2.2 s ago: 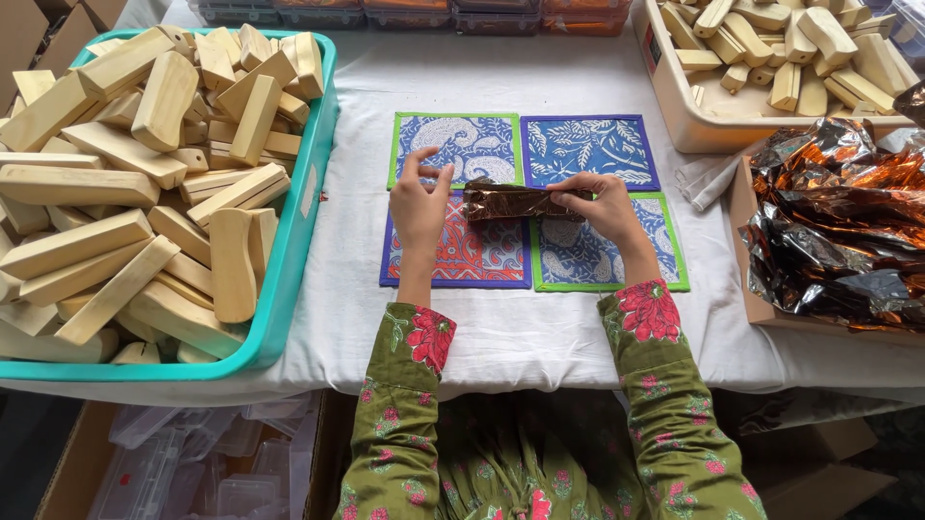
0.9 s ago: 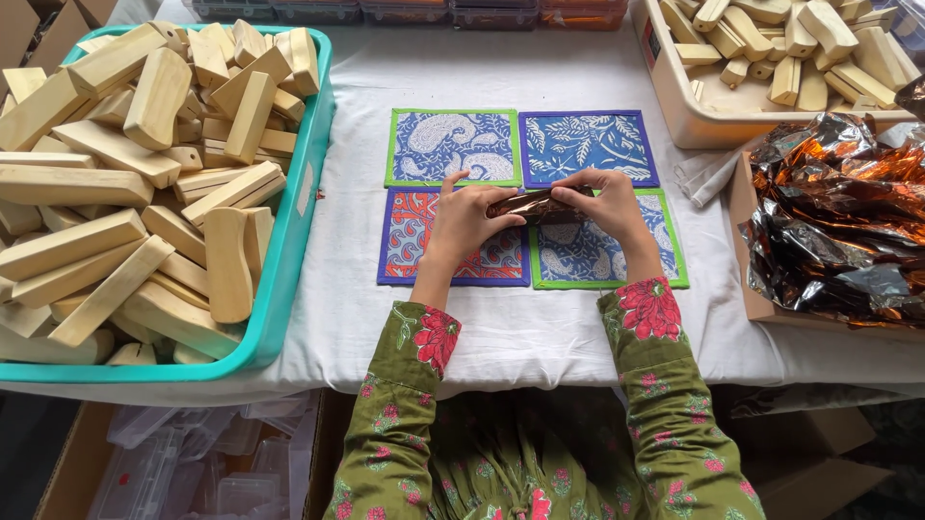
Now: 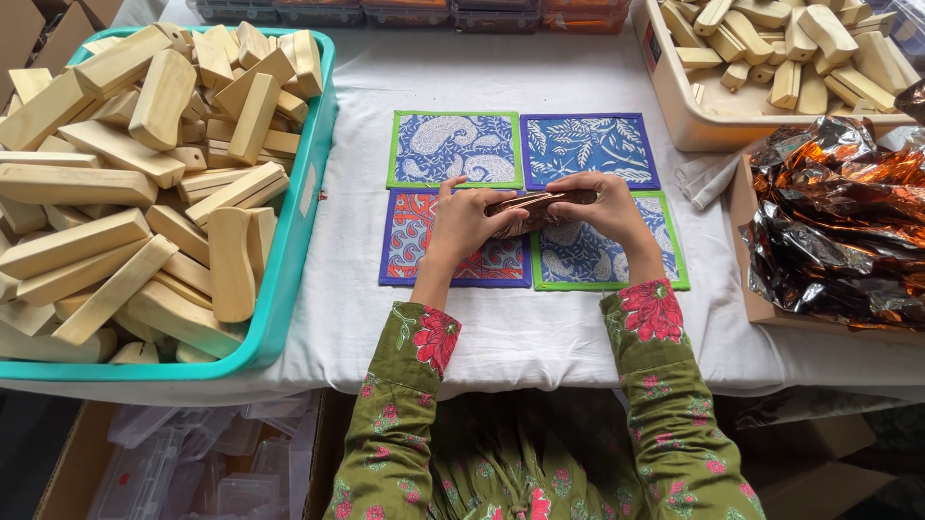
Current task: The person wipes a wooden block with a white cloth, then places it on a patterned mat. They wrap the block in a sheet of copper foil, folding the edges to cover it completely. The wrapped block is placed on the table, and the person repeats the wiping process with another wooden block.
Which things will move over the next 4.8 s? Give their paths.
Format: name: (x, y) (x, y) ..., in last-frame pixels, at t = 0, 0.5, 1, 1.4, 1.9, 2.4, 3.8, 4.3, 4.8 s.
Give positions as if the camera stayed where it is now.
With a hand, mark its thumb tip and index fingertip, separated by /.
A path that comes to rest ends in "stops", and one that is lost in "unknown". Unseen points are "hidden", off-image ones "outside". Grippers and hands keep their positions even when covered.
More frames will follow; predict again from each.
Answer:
copper foil-wrapped block: (538, 211) (525, 215) (537, 214) (537, 212) (528, 185) (471, 126) (420, 113) (419, 104) (419, 104)
left hand: (526, 218)/(513, 197) (480, 191)/(472, 191) (518, 238)/(522, 190) (514, 236)/(509, 200) (508, 211)/(492, 181) (450, 130)/(439, 134) (393, 123)/(360, 114) (568, 195)/(562, 170) (540, 186)/(538, 166)
right hand: (552, 209)/(549, 186) (553, 206)/(551, 192) (554, 207)/(552, 192) (549, 243)/(543, 197) (550, 199)/(548, 163) (491, 115)/(497, 106) (492, 90)/(507, 73) (616, 138)/(639, 113) (679, 173)/(700, 164)

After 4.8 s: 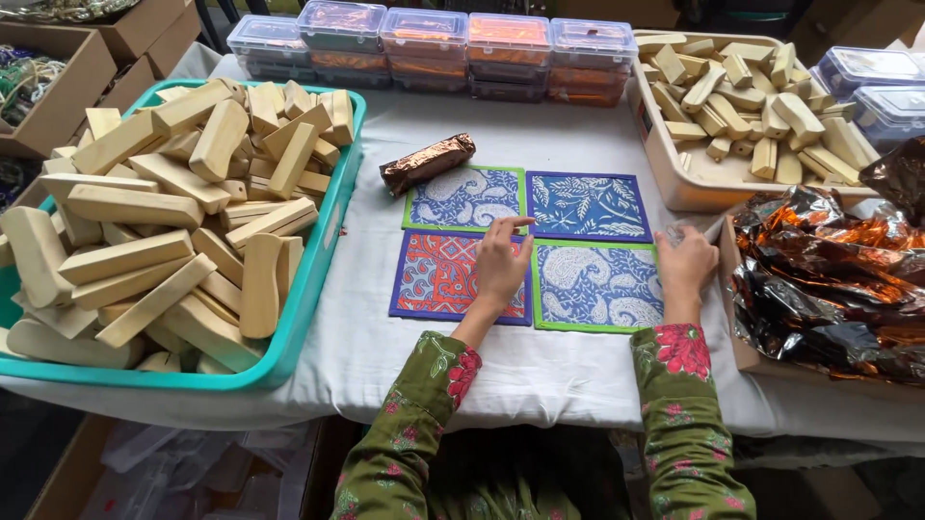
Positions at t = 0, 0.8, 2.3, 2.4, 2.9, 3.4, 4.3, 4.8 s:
white cloth: (691, 231) (537, 225) (507, 241) (508, 239) (510, 230) (511, 222) (507, 237) (513, 228)
left hand: (532, 238)/(531, 220) (526, 222)/(540, 217) (556, 274)/(542, 232) (559, 274)/(545, 232) (558, 272)/(548, 232) (557, 268)/(547, 227) (559, 292)/(547, 249) (562, 276)/(552, 240)
right hand: (659, 233)/(678, 226) (546, 236)/(547, 223) (593, 212)/(577, 220) (590, 214)/(575, 221) (653, 127)/(666, 115) (819, 153)/(848, 131) (779, 133)/(807, 112) (768, 141)/(795, 108)

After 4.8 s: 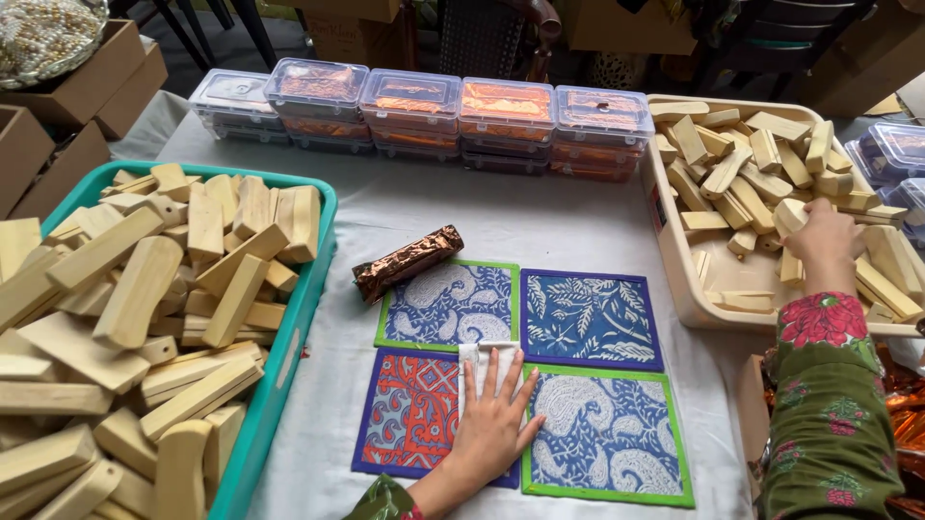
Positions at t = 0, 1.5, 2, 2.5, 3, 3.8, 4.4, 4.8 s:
white cloth: (487, 370) (501, 353) (535, 344) (533, 348) (522, 346) (502, 352) (524, 332) (576, 323)
wooden block: (792, 222) (538, 315) hidden hidden hidden hidden hidden (551, 373)
wooden block: hidden (519, 350) hidden hidden hidden hidden hidden (503, 412)
left hand: (542, 418)/(533, 371) (506, 387)/(507, 379) (497, 342)/(489, 334) (539, 375)/(520, 357) (525, 360)/(519, 343) (451, 312)/(450, 295) (513, 344)/(506, 313) (547, 396)/(547, 369)
right hand: (781, 241)/(812, 206) (534, 330)/(547, 296) (550, 322)/(536, 313) (539, 330)/(549, 301) (544, 334)/(542, 316) (507, 346)/(522, 313) (544, 327)/(537, 329) (610, 314)/(578, 318)

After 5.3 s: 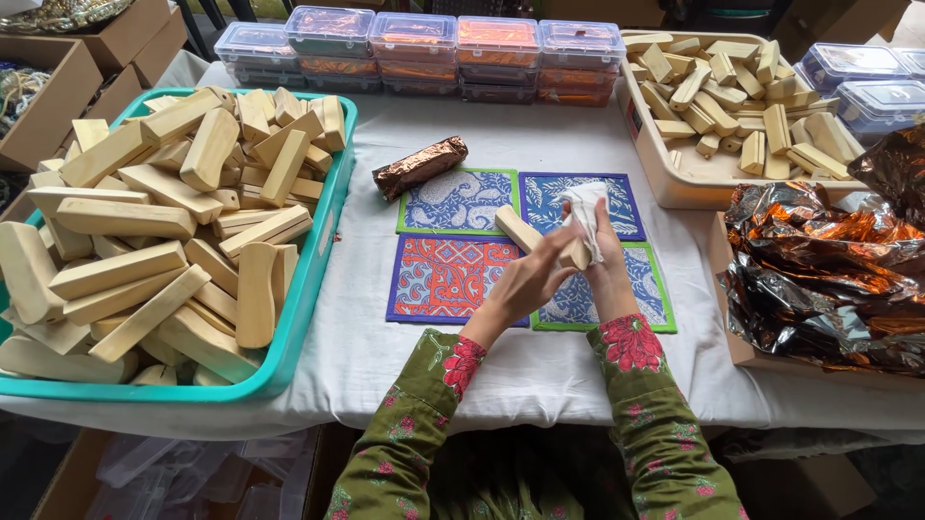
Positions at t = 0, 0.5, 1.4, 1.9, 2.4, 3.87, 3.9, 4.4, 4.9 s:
white cloth: (585, 214) (532, 215) (530, 219) (565, 198) (583, 204) (587, 205) (587, 205) (528, 206) (554, 202)
wooden block: (575, 250) (515, 229) (528, 229) (536, 228) (575, 234) (577, 245) (577, 245) (549, 235) (521, 225)
left hand: (576, 275)/(578, 236) (542, 244)/(495, 185) (544, 252)/(501, 185) (542, 243)/(521, 216) (566, 269)/(557, 223) (560, 270)/(567, 248) (563, 275)/(570, 250) (540, 252)/(502, 189) (523, 228)/(503, 204)
right hand: (606, 198)/(577, 197) (540, 213)/(529, 218) (551, 211)/(534, 207) (592, 196)/(565, 200) (593, 200)/(563, 195) (606, 203)/(587, 201) (608, 204)/(588, 200) (540, 217)/(525, 216) (569, 203)/(550, 209)

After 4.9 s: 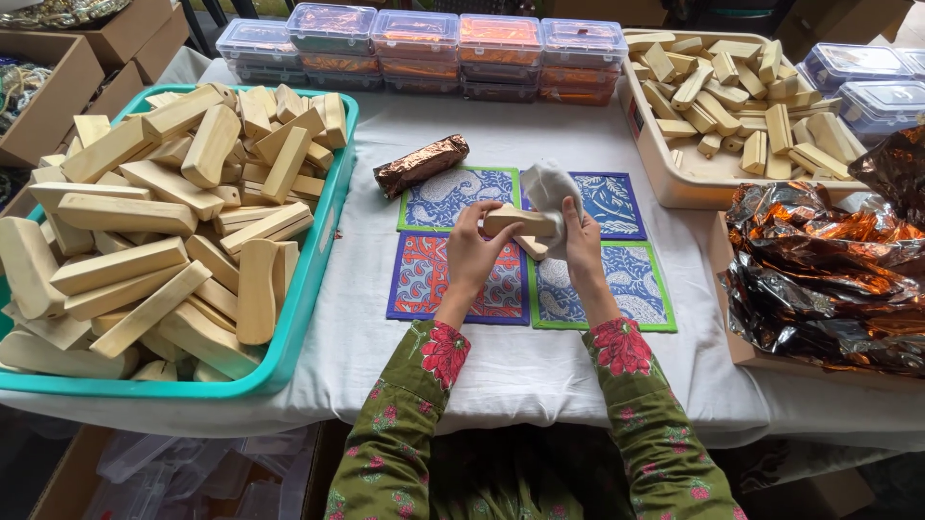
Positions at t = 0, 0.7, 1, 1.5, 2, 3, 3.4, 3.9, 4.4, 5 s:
white cloth: (554, 199) (580, 195) (532, 199) (601, 185) (551, 201) (551, 219) (542, 229) (514, 211) (528, 200) (535, 217)
wooden block: (520, 222) (567, 234) (528, 214) (563, 226) (534, 224) (516, 254) hidden hidden hidden hidden
wooden block: (530, 243) (530, 243) (530, 243) (530, 243) (530, 243) (530, 243) (523, 210) (513, 244) hidden hidden
left hand: (522, 226)/(503, 202) (568, 272)/(546, 208) (537, 241)/(489, 183) (539, 243)/(537, 211) (554, 264)/(489, 195) (526, 264)/(510, 234) (522, 226)/(501, 208) (517, 221)/(497, 210) (538, 236)/(517, 217) (518, 241)/(512, 216)
right hand: (568, 200)/(550, 206) (592, 202)/(569, 195) (538, 215)/(526, 207) (600, 197)/(590, 193) (548, 210)/(532, 206) (552, 217)/(557, 225) (558, 208)/(532, 227) (532, 217)/(524, 189) (551, 209)/(534, 193) (544, 212)/(519, 200)

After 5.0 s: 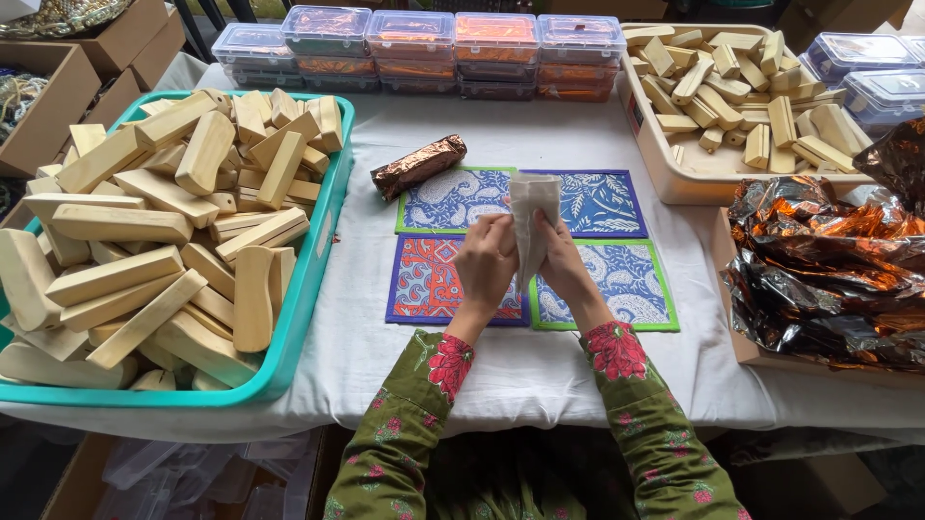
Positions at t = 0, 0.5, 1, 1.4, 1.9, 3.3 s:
white cloth: (533, 217) (600, 206) (541, 218) (620, 201) (529, 221) (545, 219)
wooden block: hidden (573, 235) (506, 219) (580, 245) (501, 203) (509, 224)
left hand: (517, 241)/(510, 216) (563, 267)/(568, 235) (535, 240)/(495, 183) (557, 263)/(559, 238) (533, 246)/(495, 183) (525, 237)/(507, 203)
right hand: (542, 211)/(517, 200) (609, 193)/(582, 187) (540, 211)/(531, 216) (618, 194)/(614, 193) (532, 219)/(526, 218) (549, 212)/(540, 214)

